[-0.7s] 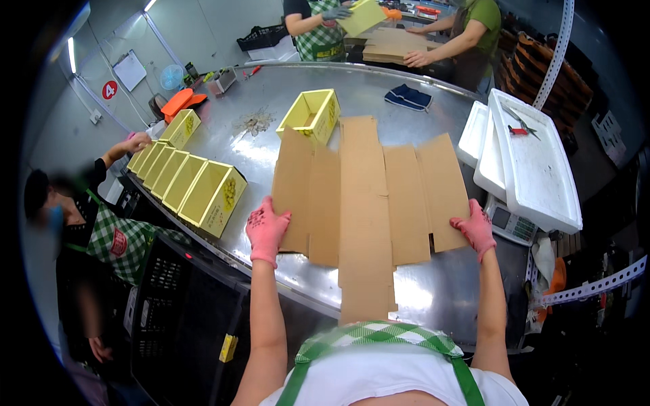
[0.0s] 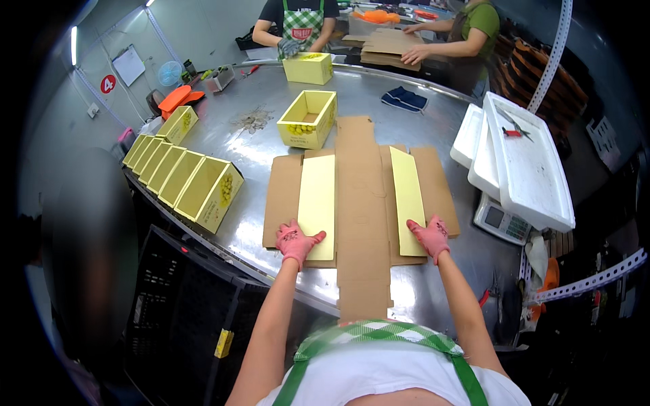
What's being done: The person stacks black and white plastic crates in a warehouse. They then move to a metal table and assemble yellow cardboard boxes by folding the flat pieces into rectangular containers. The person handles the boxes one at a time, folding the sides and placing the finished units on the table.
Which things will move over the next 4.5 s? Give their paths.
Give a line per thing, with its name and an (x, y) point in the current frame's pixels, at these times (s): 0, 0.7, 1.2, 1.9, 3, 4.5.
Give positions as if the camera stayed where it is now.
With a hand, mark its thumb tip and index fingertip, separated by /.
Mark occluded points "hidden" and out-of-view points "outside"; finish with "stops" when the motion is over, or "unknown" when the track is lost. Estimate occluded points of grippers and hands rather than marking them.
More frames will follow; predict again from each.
yellow and brown folding cardboard box: (362, 210) (372, 208) (370, 209) (374, 232) (384, 218) (363, 215)
left hand: (325, 236)/(294, 222) (362, 250)/(364, 225) (328, 250)/(339, 236) (358, 287)/(375, 270) (374, 259)/(358, 231) (350, 278)/(342, 263)
right hand: (412, 223)/(433, 215) (393, 215)/(393, 197) (413, 253)/(404, 238) (409, 281)/(392, 268) (401, 269)/(416, 245) (363, 275)/(363, 262)

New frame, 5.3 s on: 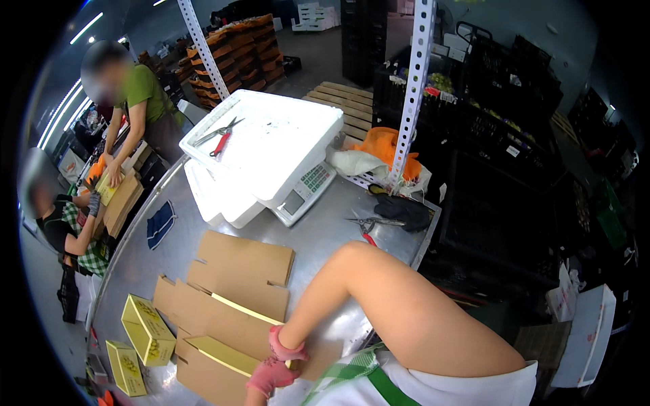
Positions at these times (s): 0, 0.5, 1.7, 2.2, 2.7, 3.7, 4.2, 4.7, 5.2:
yellow and brown folding cardboard box: (239, 330) (243, 340) (273, 332) (254, 340) (270, 337) (277, 337) (282, 341) (285, 369) (300, 361)
left hand: (301, 373)/(296, 356) (305, 373)/(296, 364) (290, 373)/(280, 363) (294, 376)/(262, 365) (322, 371)/(316, 358) (293, 369)/(275, 365) (223, 326)/(204, 321) (247, 353)/(233, 339) (260, 346)/(252, 339)
right hand: (309, 352)/(296, 349) (311, 353)/(303, 355) (330, 366)/(305, 372) (295, 338)/(279, 320) (299, 333)/(289, 321) (300, 322)/(287, 309) (247, 310)/(243, 291) (250, 346)/(242, 346) (214, 287)/(216, 297)

